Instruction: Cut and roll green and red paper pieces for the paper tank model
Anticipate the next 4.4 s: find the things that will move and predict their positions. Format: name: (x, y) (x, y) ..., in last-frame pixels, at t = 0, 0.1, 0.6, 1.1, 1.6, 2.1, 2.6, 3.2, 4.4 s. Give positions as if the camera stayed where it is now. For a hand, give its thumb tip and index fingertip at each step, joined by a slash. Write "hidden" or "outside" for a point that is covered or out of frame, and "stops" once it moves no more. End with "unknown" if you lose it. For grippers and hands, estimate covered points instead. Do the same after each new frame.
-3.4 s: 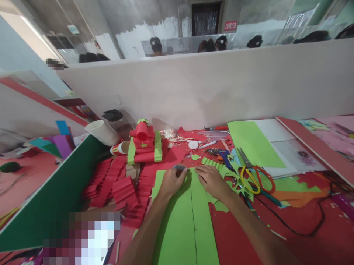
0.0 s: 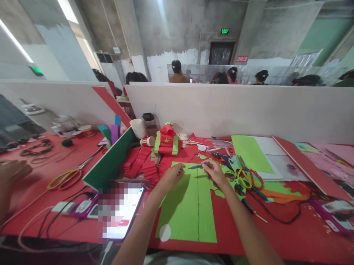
green paper sheet with a drawn line: (188, 200) (188, 200) (188, 200) (188, 200) (188, 200) (188, 200) (188, 200) (188, 200) (202, 163)
blue pen: (198, 166) (198, 166) (195, 168) (189, 160) (184, 155) (183, 156) (186, 158) (197, 165) hidden
small white round disc: (165, 233) (165, 233) (165, 233) (165, 233) (164, 233) (187, 187) (203, 155) (206, 151) hidden
left hand: (183, 174)/(186, 170) (184, 173)/(186, 170) (189, 172)/(190, 169) (187, 161)/(187, 165) (182, 158)/(182, 161) (182, 159)/(182, 163) (185, 163)/(183, 168) (192, 167)/(192, 166) (188, 155)/(185, 147)
right hand: (203, 165)/(202, 165) (202, 166)/(201, 165) (199, 168)/(199, 166) (199, 167)/(200, 166) (166, 243)/(165, 224) (176, 211)/(177, 208) (207, 158)/(204, 158) (202, 162)/(202, 163) (214, 155)/(214, 155)

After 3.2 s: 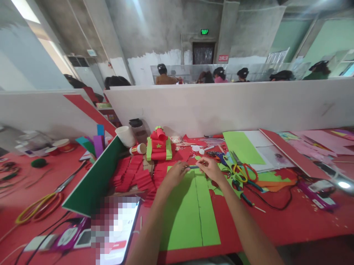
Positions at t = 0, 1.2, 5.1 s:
green paper sheet with a drawn line: (189, 205) (199, 165) hidden
left hand: (189, 170)/(189, 168) (183, 159)/(180, 150) unknown
right hand: (198, 163)/(198, 164) (210, 154)/(209, 155) unknown

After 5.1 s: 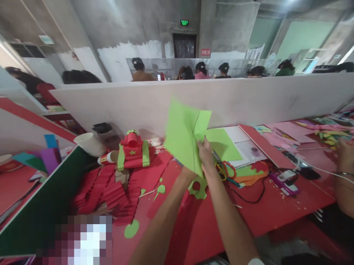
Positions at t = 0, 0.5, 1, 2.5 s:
scissors with red and yellow handles: (223, 167) hidden hidden (165, 201)

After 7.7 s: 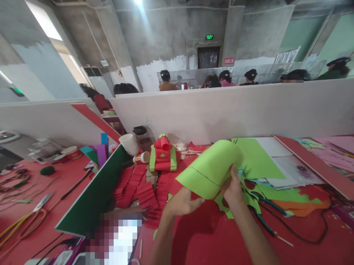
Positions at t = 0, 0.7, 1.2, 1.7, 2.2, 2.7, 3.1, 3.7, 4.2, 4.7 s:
green paper sheet with a drawn line: (211, 168) (202, 175) (202, 173) (200, 174) (183, 133) (185, 130) (192, 141) (207, 148) stops
scissors with red and yellow handles: hidden hidden hidden hidden (234, 162) (220, 180) (219, 176) (218, 179) stops
left hand: (196, 184)/(191, 170) (189, 174)/(188, 156) (187, 183)/(191, 171) unknown

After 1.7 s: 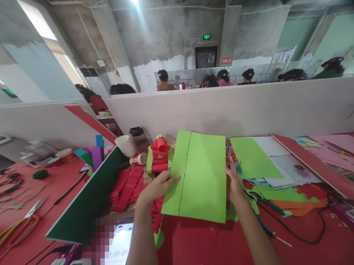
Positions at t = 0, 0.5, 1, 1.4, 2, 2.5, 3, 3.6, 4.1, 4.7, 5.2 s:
green paper sheet with a drawn line: (198, 175) (180, 134) (182, 131) (190, 142) (205, 149) (205, 150) (205, 150) (206, 149) (204, 149) (204, 148) (208, 151)
scissors with red and yellow handles: hidden (232, 163) (217, 182) (217, 177) stops
right hand: (225, 167)/(226, 156) (230, 167)/(232, 154) (218, 182)/(209, 177) (217, 177)/(207, 175) (213, 179)/(208, 175) (213, 177)/(207, 177) (212, 177)/(207, 175) (213, 178)/(207, 174) (211, 178)/(207, 176) (211, 178)/(208, 176) (214, 178)/(208, 175)

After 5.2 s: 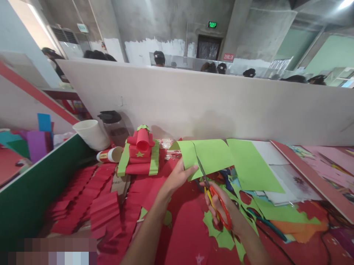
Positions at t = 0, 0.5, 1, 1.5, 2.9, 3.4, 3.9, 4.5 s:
green paper sheet with a drawn line: (206, 155) (204, 154) (200, 155) (198, 156) (196, 159) (193, 157) (196, 159) (196, 160)
left hand: (200, 166)/(198, 155) (200, 166)/(198, 155) (192, 161)/(192, 153) (190, 163)/(189, 151) (187, 158)/(186, 148) (187, 162)/(187, 151) (188, 163)/(190, 152) (182, 156)/(184, 148)
right hand: (211, 194)/(201, 185) (207, 191)/(202, 184) (205, 192)/(201, 188) (206, 196)/(200, 187) (202, 195)/(201, 186) (205, 199)/(198, 190) (202, 198)/(198, 192) (202, 196)/(199, 188)

